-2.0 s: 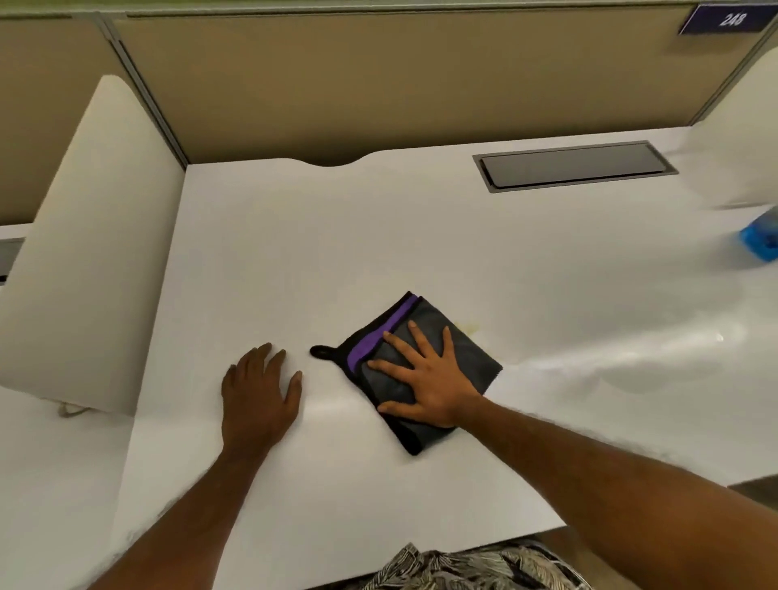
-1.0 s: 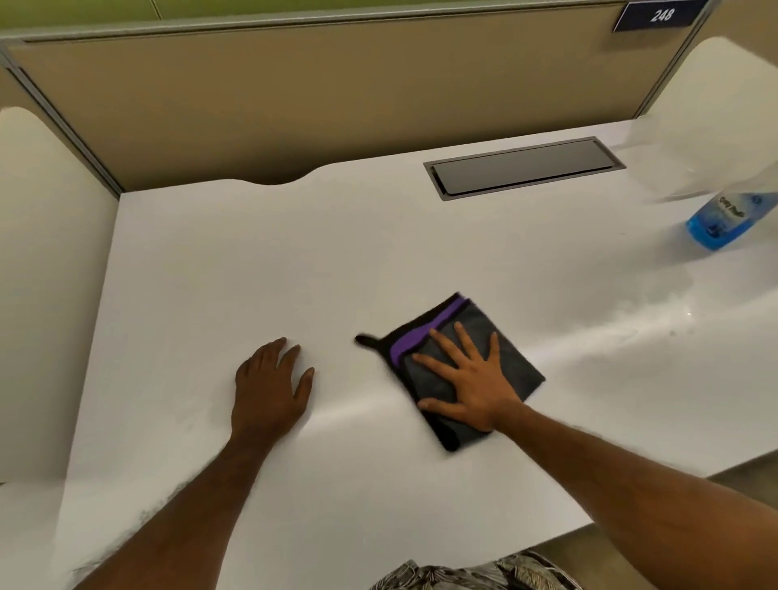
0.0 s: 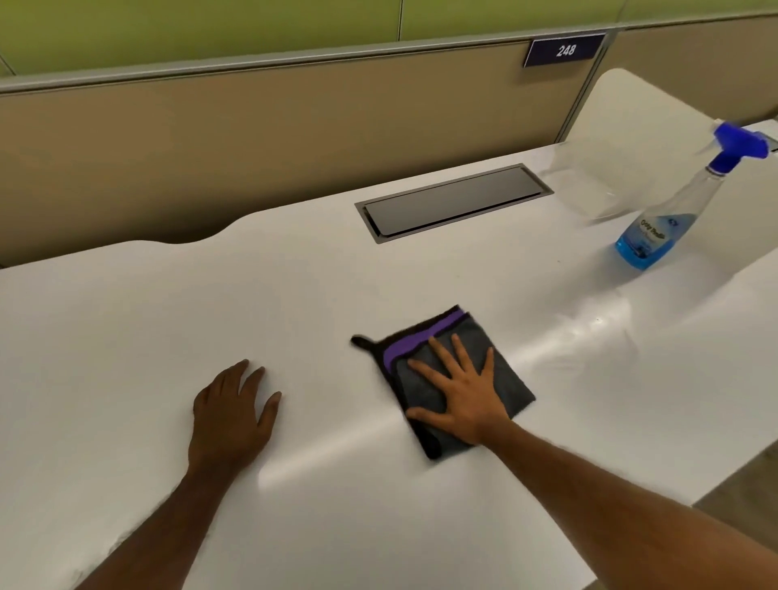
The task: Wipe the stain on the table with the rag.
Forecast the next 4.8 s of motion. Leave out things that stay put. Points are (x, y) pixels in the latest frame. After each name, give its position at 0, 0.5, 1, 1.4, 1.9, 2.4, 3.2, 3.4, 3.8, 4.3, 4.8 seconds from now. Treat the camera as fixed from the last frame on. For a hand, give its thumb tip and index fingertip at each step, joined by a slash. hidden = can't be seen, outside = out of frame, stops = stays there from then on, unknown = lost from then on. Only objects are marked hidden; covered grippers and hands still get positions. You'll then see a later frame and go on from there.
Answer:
dark gray and purple rag: (452, 381) (474, 330) (451, 325) (411, 334) (380, 341) (388, 306) (291, 277) (256, 289) (282, 297) (192, 350) (283, 354)
left hand: (274, 396)/(259, 378) (279, 364)/(261, 351) (265, 344)/(249, 330) (253, 344)/(240, 331) (254, 349)/(239, 334) (240, 353)/(226, 338) (154, 374)/(144, 362) (140, 377)/(132, 364) (129, 385)/(122, 374) (92, 429)/(86, 416) (112, 459)/(107, 442)
right hand: (410, 410)/(412, 358) (428, 349)/(442, 302) (420, 351)/(421, 304) (381, 366)/(376, 317) (344, 375)/(343, 325) (341, 322)/(357, 285) (238, 291)/(267, 257) (200, 308)/(226, 270) (235, 311)/(252, 281) (138, 380)/(154, 340) (232, 370)/(248, 340)

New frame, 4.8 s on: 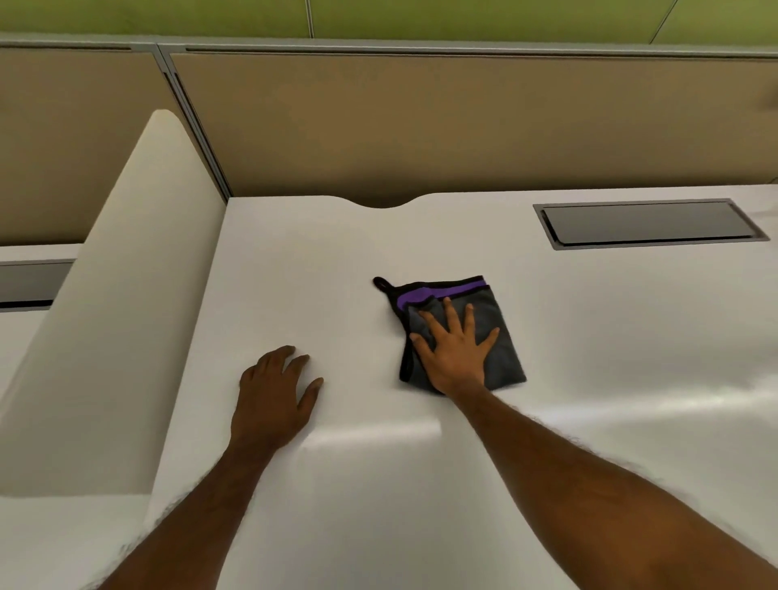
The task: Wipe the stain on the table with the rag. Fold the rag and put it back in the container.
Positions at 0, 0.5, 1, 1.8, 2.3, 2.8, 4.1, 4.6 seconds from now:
dark gray and purple rag: (458, 335) (436, 413) (530, 444) (528, 449) (530, 445) (635, 394) outside outside
left hand: (316, 381)/(303, 364) (348, 418)/(338, 398) (441, 442)/(425, 417) (510, 438)/(468, 415) (503, 432)/(461, 400) (585, 374)/(583, 373) (754, 364)/(732, 356) outside
right hand: (413, 335)/(425, 311) (402, 429)/(399, 396) (489, 448)/(490, 410) (575, 427)/(581, 400) (567, 419)/(571, 410) (719, 384)/(734, 369) outside outside

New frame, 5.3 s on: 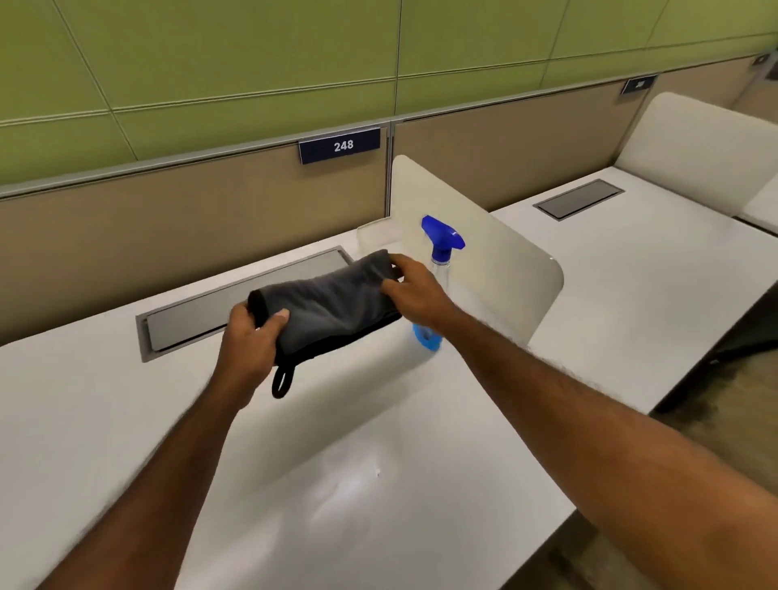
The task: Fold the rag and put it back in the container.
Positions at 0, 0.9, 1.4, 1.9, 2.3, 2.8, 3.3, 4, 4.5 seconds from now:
dark gray and purple rag: (328, 310) (411, 213) (416, 244) (413, 252) (408, 250) stops
blue spray bottle: (435, 287) (435, 287) (435, 287) (435, 287) (435, 287) (435, 287) (436, 287) (433, 197) (394, 201)
left hand: (283, 309)/(271, 302) (392, 213)/(384, 214) (397, 247)/(380, 246) (395, 256)/(386, 254) (385, 265)/(376, 263) (359, 322)/(346, 309) (354, 351)/(332, 336) (386, 261)/(370, 269) (390, 268)/(375, 263)
right hand: (385, 281)/(383, 262) (423, 201)/(421, 188) (424, 239)/(428, 228) (426, 252)/(428, 238) (430, 248)/(432, 238) (455, 297)/(443, 276) (423, 292)/(427, 279) (423, 192)/(423, 181) (390, 202)/(390, 186)

